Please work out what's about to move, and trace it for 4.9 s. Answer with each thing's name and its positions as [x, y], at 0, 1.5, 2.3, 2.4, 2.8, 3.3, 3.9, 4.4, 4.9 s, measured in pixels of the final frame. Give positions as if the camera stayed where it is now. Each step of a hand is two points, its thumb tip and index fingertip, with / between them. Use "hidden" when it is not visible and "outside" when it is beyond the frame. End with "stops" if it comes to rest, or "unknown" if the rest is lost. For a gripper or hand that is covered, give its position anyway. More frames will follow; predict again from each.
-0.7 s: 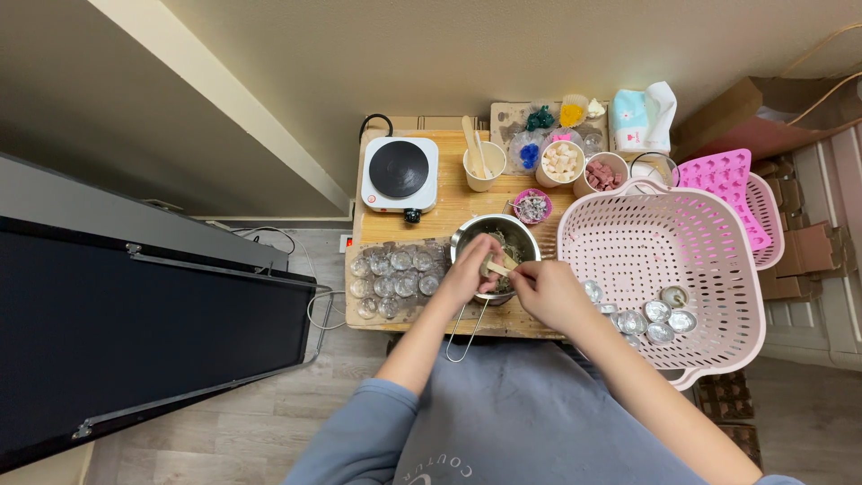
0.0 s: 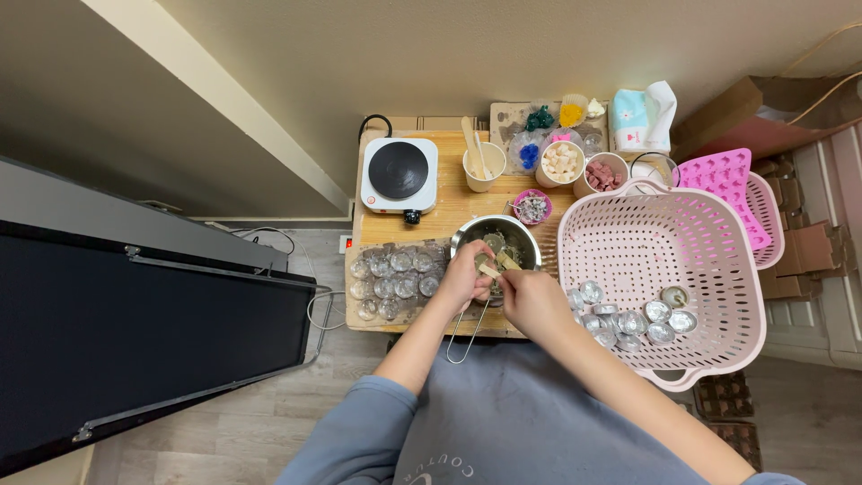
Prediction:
left hand: [477, 246]/[489, 254] [481, 238]/[489, 252] [487, 248]/[491, 270] [483, 246]/[492, 268] [490, 236]/[496, 255] [489, 238]/[494, 257] [494, 246]/[493, 267] [497, 241]/[497, 263] [486, 241]/[493, 260]
right hand: [501, 282]/[505, 288] [507, 273]/[506, 270] [502, 280]/[506, 282] [503, 281]/[503, 283] [506, 278]/[501, 287] [503, 280]/[499, 283] [507, 277]/[506, 278] stops

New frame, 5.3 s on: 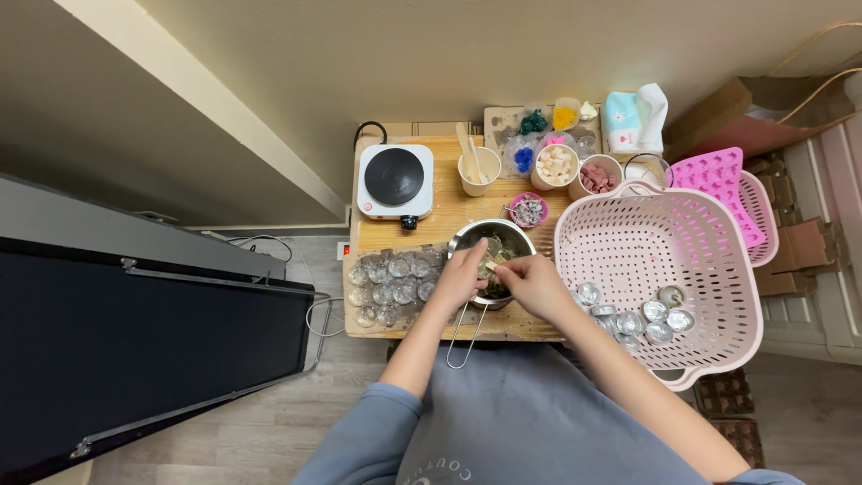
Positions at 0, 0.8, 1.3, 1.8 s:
wooden craft stick: [492, 267] [497, 263] [501, 255] [490, 249]
small clear tealight cup: [485, 271] [485, 267] [473, 251] [480, 258]
right hand: [499, 270]/[500, 277] [507, 267]/[506, 259] [518, 263]/[517, 257] [516, 266]/[505, 249]

